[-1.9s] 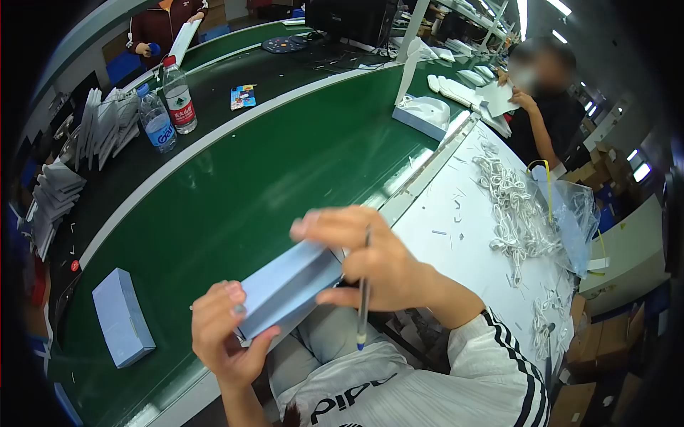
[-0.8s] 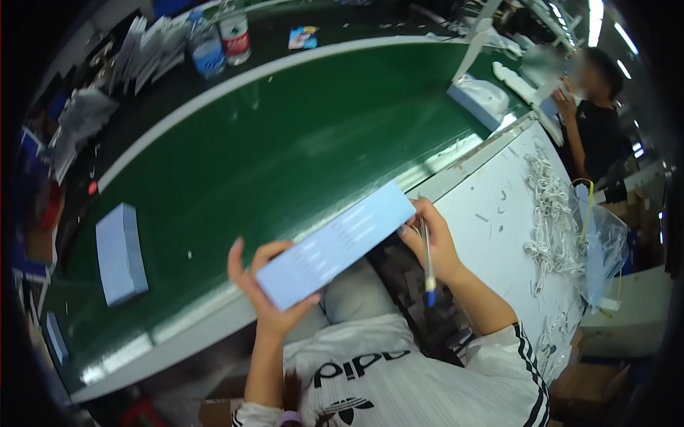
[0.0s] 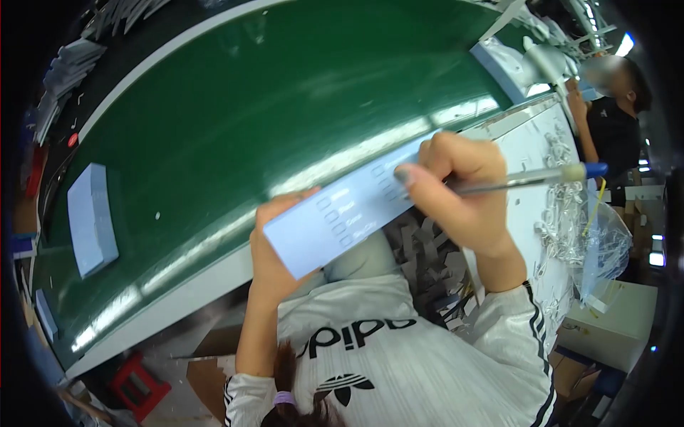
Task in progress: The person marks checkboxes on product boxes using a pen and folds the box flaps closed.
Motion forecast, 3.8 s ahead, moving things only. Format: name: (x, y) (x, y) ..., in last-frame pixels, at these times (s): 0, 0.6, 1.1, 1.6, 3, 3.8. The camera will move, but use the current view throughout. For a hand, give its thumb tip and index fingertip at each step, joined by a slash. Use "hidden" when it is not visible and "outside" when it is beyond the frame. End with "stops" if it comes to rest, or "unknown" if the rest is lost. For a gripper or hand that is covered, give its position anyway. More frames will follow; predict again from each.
clear pen with blue end: (513, 180) (510, 192) (491, 159) (509, 184) (518, 149) (532, 116)
light blue product box: (351, 207) (336, 211) (377, 176) (382, 176) (406, 190) (407, 183)
left hand: (335, 254)/(292, 196) (332, 250)/(295, 194) (350, 235)/(319, 195) (343, 229)/(323, 191) (367, 197)/(356, 186) (385, 191)/(374, 170)
right hand: (400, 181)/(430, 199) (417, 185)/(430, 187) (442, 141)/(439, 145) (442, 138)/(442, 156) (453, 150)/(485, 154) (500, 125)/(507, 122)

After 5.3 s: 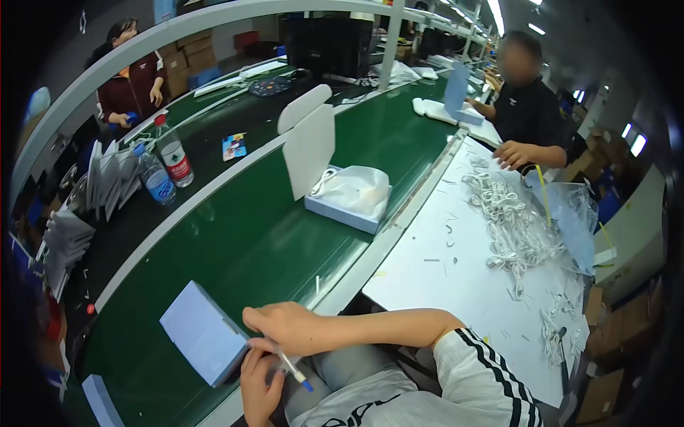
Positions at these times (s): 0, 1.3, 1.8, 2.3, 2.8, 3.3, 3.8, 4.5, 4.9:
clear pen with blue end: (289, 365) (298, 239) hidden hidden hidden (325, 184) (315, 175) (314, 184) (307, 216)
light blue product box: (348, 199) (290, 243) (278, 259) (278, 259) (278, 259) (281, 248) (285, 261) (284, 268) (281, 266)
left hand: (284, 373)/(282, 357) (269, 371)/(264, 355) unknown
right hand: (257, 340)/(260, 325) (312, 226)/(317, 215) (542, 247)/(536, 259) unknown

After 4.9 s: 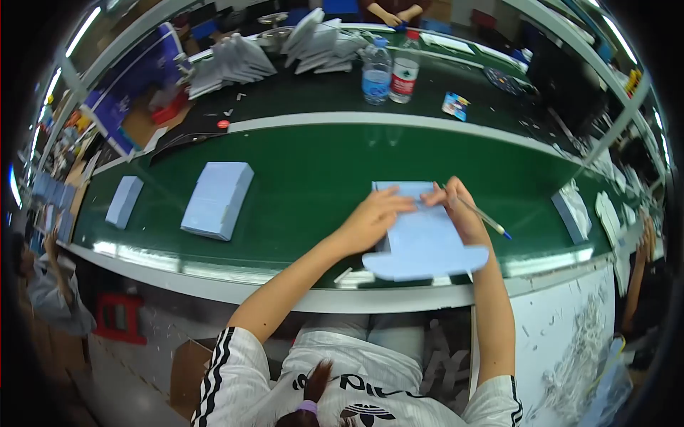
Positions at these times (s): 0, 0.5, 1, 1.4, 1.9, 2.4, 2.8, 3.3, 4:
clear pen with blue end: (479, 212) (474, 249) (511, 286) (461, 300) (525, 288) (498, 300) (462, 312) (484, 307) (462, 305)
light blue product box: (417, 230) (399, 230) (388, 240) (375, 243) (409, 261) (413, 257) (409, 258) (410, 257) (395, 256)
left hand: (392, 218)/(410, 209) (358, 251)/(379, 228) (372, 285)/(386, 230) (330, 248)/(345, 218) (410, 281)/(355, 209) (402, 276)/(367, 235) (395, 274)/(375, 235) (387, 265)/(402, 225) (379, 253)/(397, 235)
right hand: (451, 195)/(454, 200) (445, 232)/(453, 231) (485, 264)/(478, 264) (427, 286)/(462, 253) (504, 238)/(505, 236) (488, 240)/(492, 253) (481, 250)/(484, 259) (478, 253)/(490, 260) (453, 257)/(467, 268)

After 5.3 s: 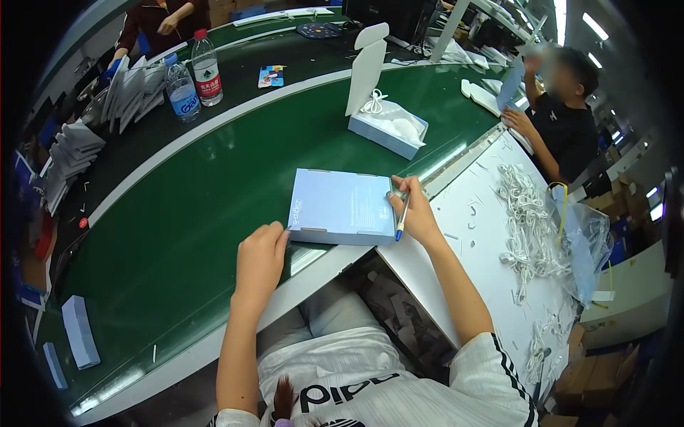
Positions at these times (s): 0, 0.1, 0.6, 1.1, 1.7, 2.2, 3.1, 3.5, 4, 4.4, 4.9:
clear pen with blue end: (404, 213) (402, 213) (395, 215) (475, 209) (438, 211) (440, 219) (441, 222) (443, 356) (425, 324) (421, 268) (362, 166)
light blue product box: (342, 207) (343, 207) (340, 202) (356, 235) (344, 250) (344, 249) (345, 249) (319, 234) (224, 238) (205, 258) (177, 230)
light blue product box: (388, 129) (388, 129) (388, 129) (388, 129) (388, 129) (388, 129) (388, 129) (388, 129) (388, 129) (388, 129) (320, 166)
small white paper strip: hidden (268, 236) (177, 285) stops
left hand: (283, 240)/(276, 242) (264, 245)/(259, 244) (315, 234)/(284, 210) (335, 280)/(309, 248) (332, 290)/(309, 255) (332, 290)/(311, 252) (333, 293)/(311, 254) (309, 280)/(284, 252) (179, 265)/(189, 258) (184, 238)/(178, 210) (193, 247)/(175, 206)
right hand: (391, 196)/(401, 196) (390, 194)/(402, 193) (382, 202)/(393, 193) (424, 189)/(409, 195) (377, 222)/(397, 229) (379, 227)/(401, 232) (380, 226)/(402, 234) (438, 384)/(443, 362) (381, 321)/(388, 314) (377, 251)/(380, 249) (353, 162)/(360, 153)

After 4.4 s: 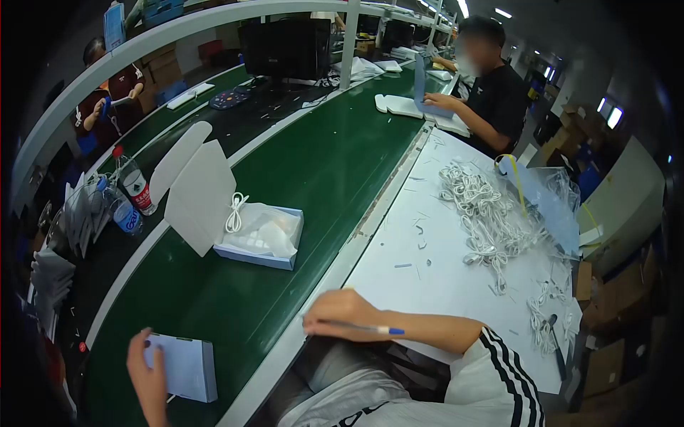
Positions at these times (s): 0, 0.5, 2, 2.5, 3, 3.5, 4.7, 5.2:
clear pen with blue end: (358, 327) (288, 238) (310, 277) (237, 223) (273, 279) (280, 335) (310, 341) (304, 343)
light blue product box: (182, 366) (155, 344) (131, 410) stops
light blue product box: (260, 235) (250, 252) (250, 327) (245, 327) (235, 345) (248, 348) (244, 347) (234, 347)
left hand: (160, 354)/(148, 331) (172, 358)/(144, 329) (223, 332)/(215, 316) (169, 289)/(158, 276) (177, 321)/(192, 301) (225, 351)/(223, 330) (252, 382)/(233, 357) (245, 380)/(218, 349)
right hand: (310, 326)/(312, 323) (279, 238)/(282, 227) (270, 265)/(283, 268) (198, 227)/(208, 225) (233, 268)/(224, 281) (256, 340)/(256, 326) (296, 334)/(284, 321) (286, 339)/(277, 329)

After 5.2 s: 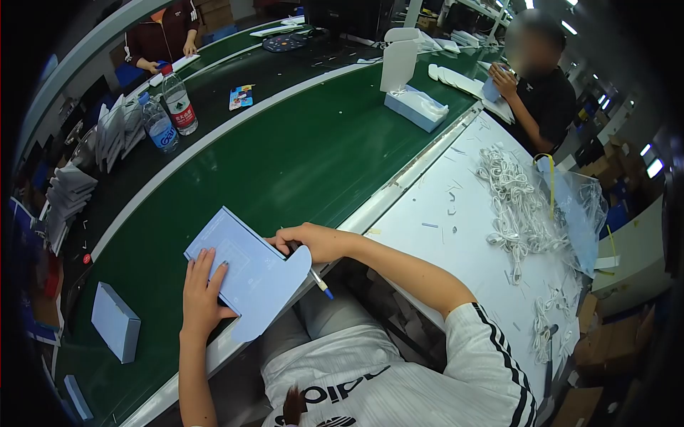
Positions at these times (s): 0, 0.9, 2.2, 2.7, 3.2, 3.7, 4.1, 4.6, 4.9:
clear pen with blue end: (316, 276) (330, 273) (309, 294) (305, 291) (317, 292) (397, 213) (412, 191) (367, 197) (372, 202)
light blue product box: (244, 267) (252, 269) (243, 266) (250, 267) (255, 262) (299, 259) (304, 258) stops
left hand: (244, 306)/(226, 266) (245, 296)/(195, 263) (217, 294)/(186, 266) (236, 290)/(212, 267) (253, 298)/(203, 278) (284, 300)/(243, 260) (292, 300)/(266, 272) (303, 292)/(276, 271) (306, 294)/(276, 267)
right hand: (299, 268)/(292, 256) (295, 277)/(306, 233) (298, 221)/(310, 234) (270, 257)/(293, 242) (293, 266)/(311, 271) (372, 205)/(364, 217) (360, 177)/(356, 186) (315, 212)/(331, 215) (317, 215)/(339, 220)

